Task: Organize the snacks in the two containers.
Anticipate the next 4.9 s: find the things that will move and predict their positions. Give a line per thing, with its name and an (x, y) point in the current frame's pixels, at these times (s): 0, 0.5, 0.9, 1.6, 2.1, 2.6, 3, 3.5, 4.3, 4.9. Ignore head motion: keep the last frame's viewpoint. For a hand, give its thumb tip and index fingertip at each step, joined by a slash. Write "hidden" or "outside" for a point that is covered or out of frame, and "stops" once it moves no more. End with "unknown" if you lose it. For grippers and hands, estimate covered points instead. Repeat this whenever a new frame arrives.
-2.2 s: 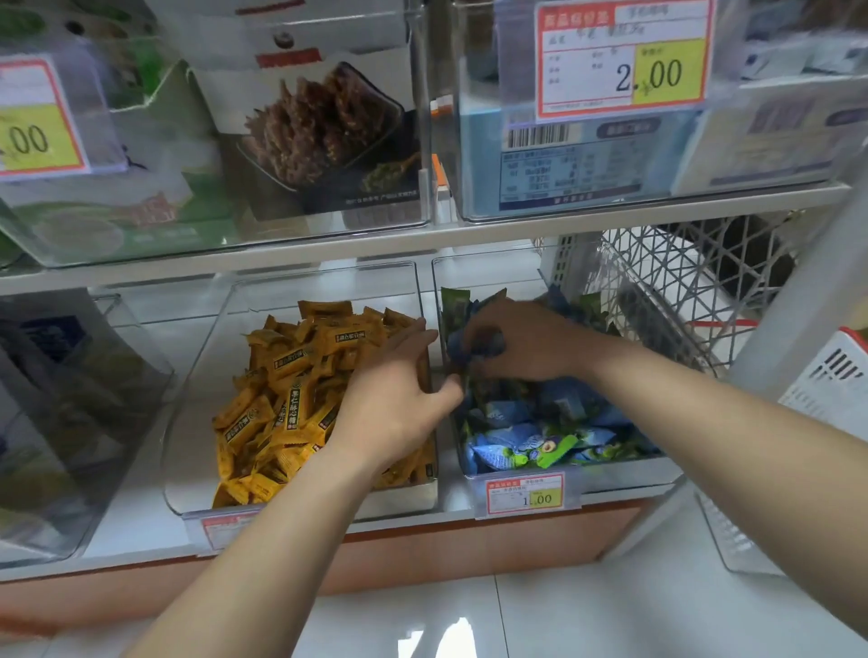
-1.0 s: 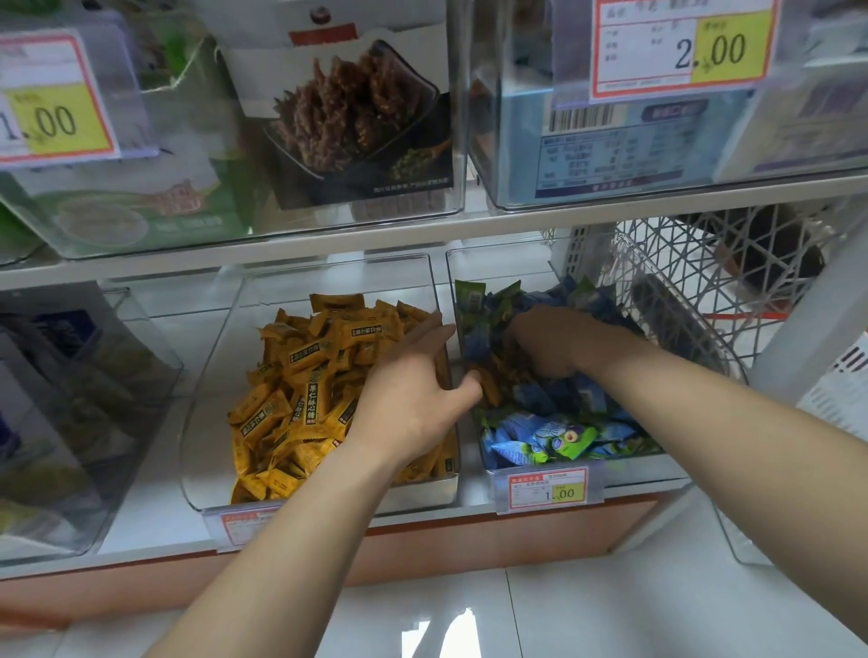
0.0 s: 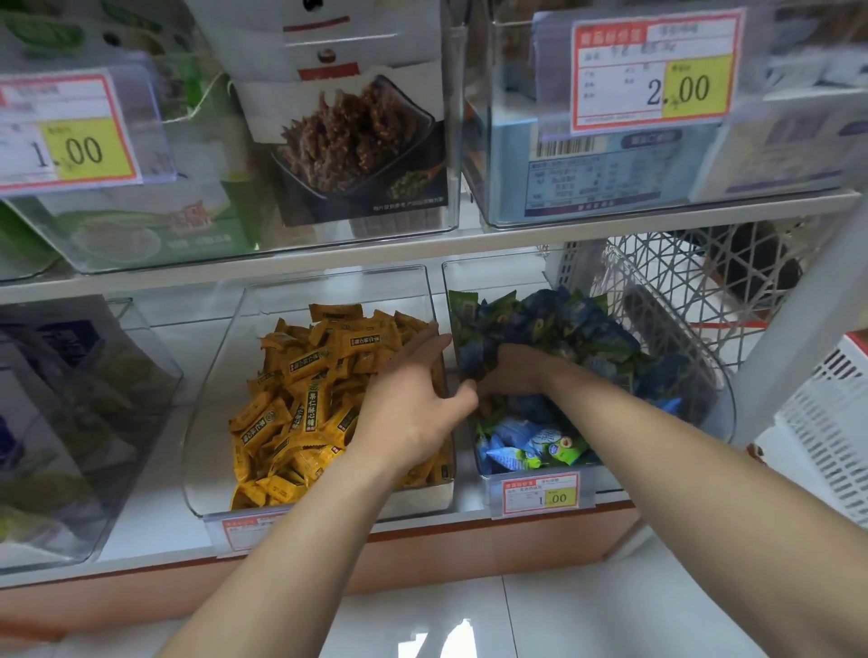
pile of blue and green snack packets: (563, 350) (565, 348) (565, 345) (544, 415) stops
handful of yellow snack packets: hidden hidden hidden (475, 366) (490, 347) (500, 333) (367, 317) (345, 345) hidden hidden
handful of yellow snack packets: hidden hidden hidden hidden hidden hidden hidden hidden (474, 376) (460, 354)
left hand: (472, 379)/(452, 329) (474, 381)/(452, 329) (476, 383)/(453, 328) (476, 378)/(454, 328) (478, 378)/(453, 331) (505, 355)/(484, 289) (341, 314)/(324, 294) (356, 350)/(352, 313) (465, 397)/(442, 340) (493, 366)/(459, 305)
right hand: (467, 391)/(489, 395) (470, 416)/(460, 392) (477, 421)/(484, 416) (467, 411)/(453, 379) (480, 361)/(470, 341) (491, 327)/(474, 315) (362, 304)/(369, 298) (398, 334)/(390, 293) (466, 397)/(456, 360) (452, 344)/(454, 322)

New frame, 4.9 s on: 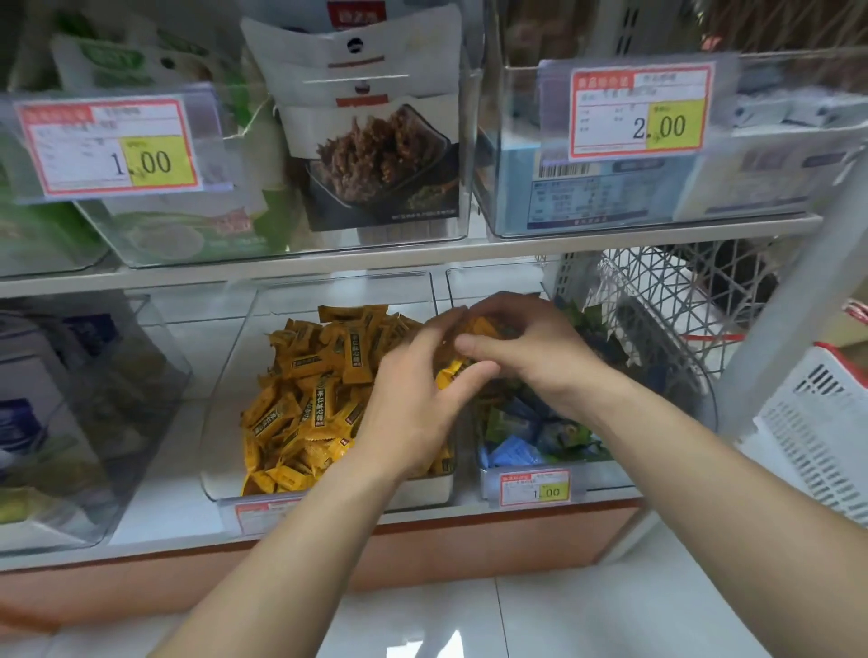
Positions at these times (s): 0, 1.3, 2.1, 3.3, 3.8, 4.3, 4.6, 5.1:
pile of blue and green snack packets: (549, 421) (549, 421) (549, 421) (573, 387) (572, 385) (587, 372) (615, 388) (657, 411)
handful of yellow snack packets: (464, 353) (411, 369) hidden hidden hidden hidden hidden hidden
handful of yellow snack packets: hidden (483, 384) (459, 343) hidden hidden hidden hidden hidden
left hand: (495, 364)/(463, 308) (430, 369)/(422, 338) (491, 362)/(440, 297) (547, 316)/(494, 294) (554, 301)/(505, 328) (550, 283)/(547, 303) (569, 315)/(555, 307) (587, 388)/(584, 374)
right hand: (457, 343)/(459, 323) (479, 398)/(494, 402) (437, 330)/(445, 329) (567, 349)/(598, 316) (547, 299)/(557, 306) (555, 287)/(545, 310) (568, 312)/(552, 291) (591, 359)/(585, 363)

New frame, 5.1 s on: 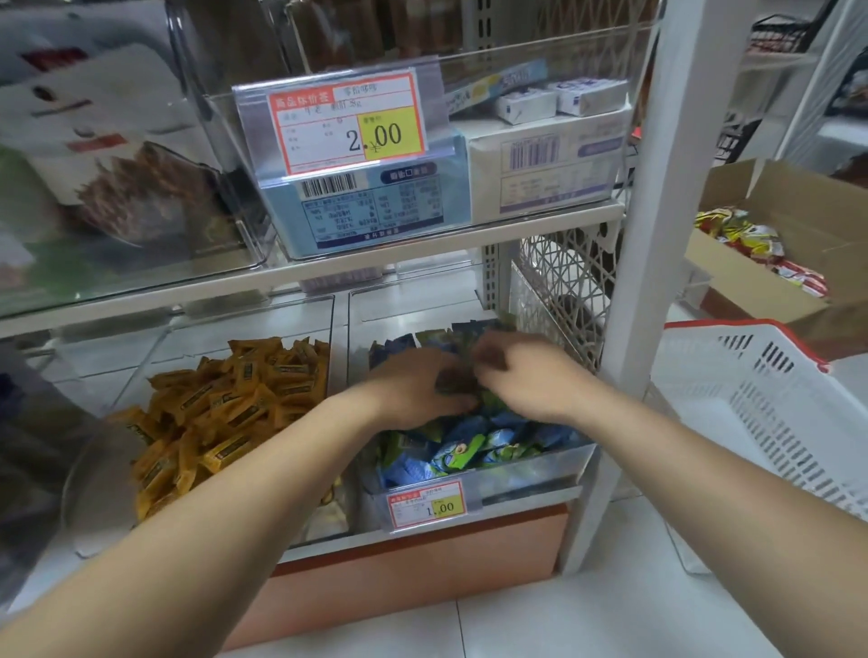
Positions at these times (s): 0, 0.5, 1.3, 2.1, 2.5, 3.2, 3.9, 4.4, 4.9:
small bunch of yellow snack packets: hidden hidden (505, 361) (504, 370) (473, 352) (507, 357) (508, 355) (498, 339) (513, 360)
left hand: (477, 397)/(480, 382) (473, 407)/(470, 398) (479, 373)/(477, 356) (462, 381)/(451, 368) (459, 353)/(464, 334) (486, 402)/(479, 402) (491, 404)/(487, 394) (455, 349)/(457, 335) (479, 374)/(492, 358)
right hand: (475, 367)/(474, 372) (516, 399)/(494, 385) (511, 373)/(507, 329) (508, 380)/(509, 351) (485, 344)/(477, 343) (524, 355)/(518, 344) (525, 349)/(517, 345) (513, 341)/(506, 338) (480, 351)/(484, 358)

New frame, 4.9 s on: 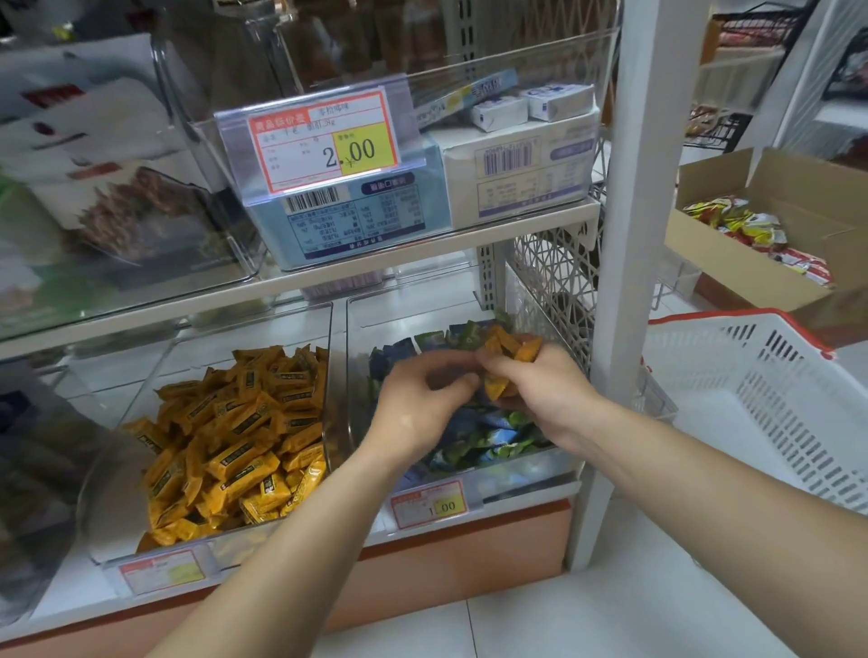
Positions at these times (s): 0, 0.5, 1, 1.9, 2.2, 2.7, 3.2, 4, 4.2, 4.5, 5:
small bunch of yellow snack packets: (506, 358) (506, 392) (494, 407) (499, 406) (507, 395) (375, 330) (255, 349) hidden hidden hidden hidden
left hand: (472, 374)/(484, 358) (516, 365)/(507, 350) (437, 359)/(418, 349) (485, 389)/(484, 382) (470, 355)/(472, 345) (342, 361)/(338, 330) (211, 358)/(219, 350) (468, 340)/(471, 336) (524, 366)/(524, 366) (525, 356)/(514, 355) (512, 345)/(502, 334)
right hand: (473, 351)/(478, 358) (493, 412)/(501, 406) (482, 404)/(477, 397) (479, 409)/(479, 400) (483, 396)/(485, 383) (347, 331)/(356, 335) (242, 354)/(270, 327) (445, 445)/(464, 415) (450, 445)/(463, 397) (453, 441)/(467, 405) (458, 443)/(470, 405)

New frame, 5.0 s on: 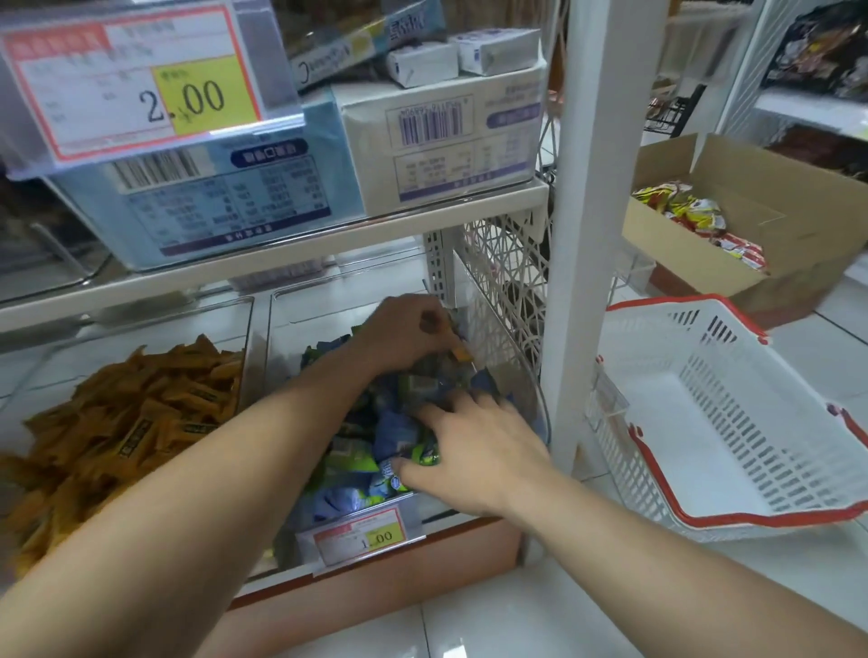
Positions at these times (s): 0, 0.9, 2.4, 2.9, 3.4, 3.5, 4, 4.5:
pile of blue and green snack packets: (387, 427) (361, 387) (331, 426) (282, 456) (282, 456) (282, 456) (357, 391) (357, 429)
yellow snack packet: hidden hidden (292, 367) (260, 372) (220, 378) (187, 380) hidden hidden
left hand: (458, 343)/(447, 331) (273, 453)/(253, 411) (261, 451)/(250, 398) (260, 450)/(247, 395) (223, 397)/(213, 361) (185, 393)/(180, 370) (264, 454)/(245, 416) (259, 457)/(244, 397)
right hand: (396, 462)/(412, 412) (306, 499)/(305, 438) (397, 390)/(390, 350) (349, 358)/(348, 345) (229, 363)/(208, 338) (238, 344)/(227, 330) (330, 519)/(310, 456) (329, 383)/(324, 354)

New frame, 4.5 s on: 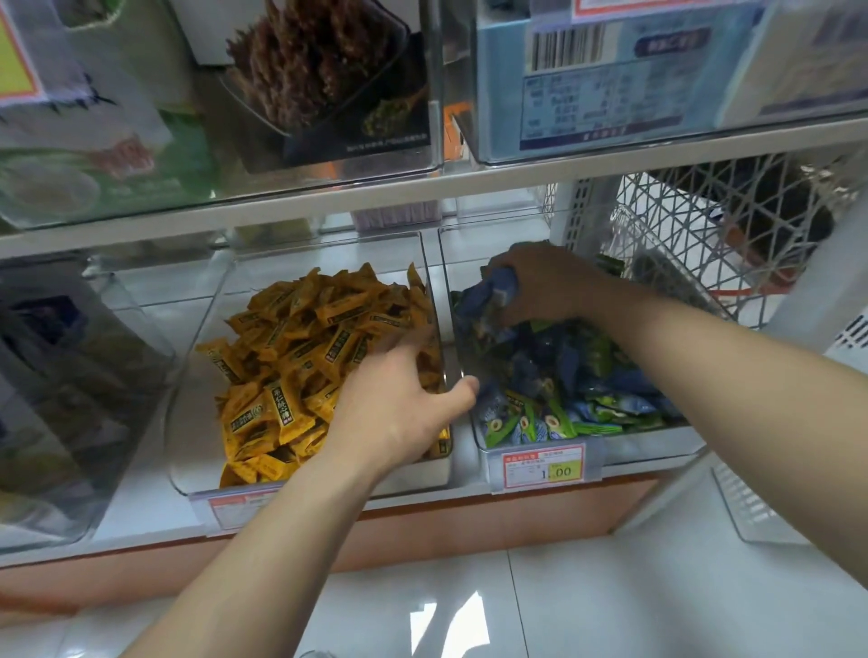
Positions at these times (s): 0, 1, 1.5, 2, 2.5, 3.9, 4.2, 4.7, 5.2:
pile of blue and green snack packets: (549, 366) (558, 323) (552, 322) (555, 326) (555, 326) (582, 347) (587, 343) (576, 327) (574, 317)
left hand: (476, 376)/(437, 321) (477, 376)/(438, 331) (476, 376)/(435, 334) (476, 376)/(436, 337) (522, 350)/(500, 306) (559, 270)/(557, 299) (566, 253)/(556, 269) (585, 368)/(567, 350) (591, 368)/(573, 370)
right hand: (494, 324)/(491, 295) (508, 410)/(490, 388) (538, 374)/(496, 380) (507, 433)/(506, 407) (506, 325)/(506, 313) (565, 254)/(551, 275) (578, 226)/(568, 246) (598, 377)/(608, 365) (608, 375)/(599, 372)

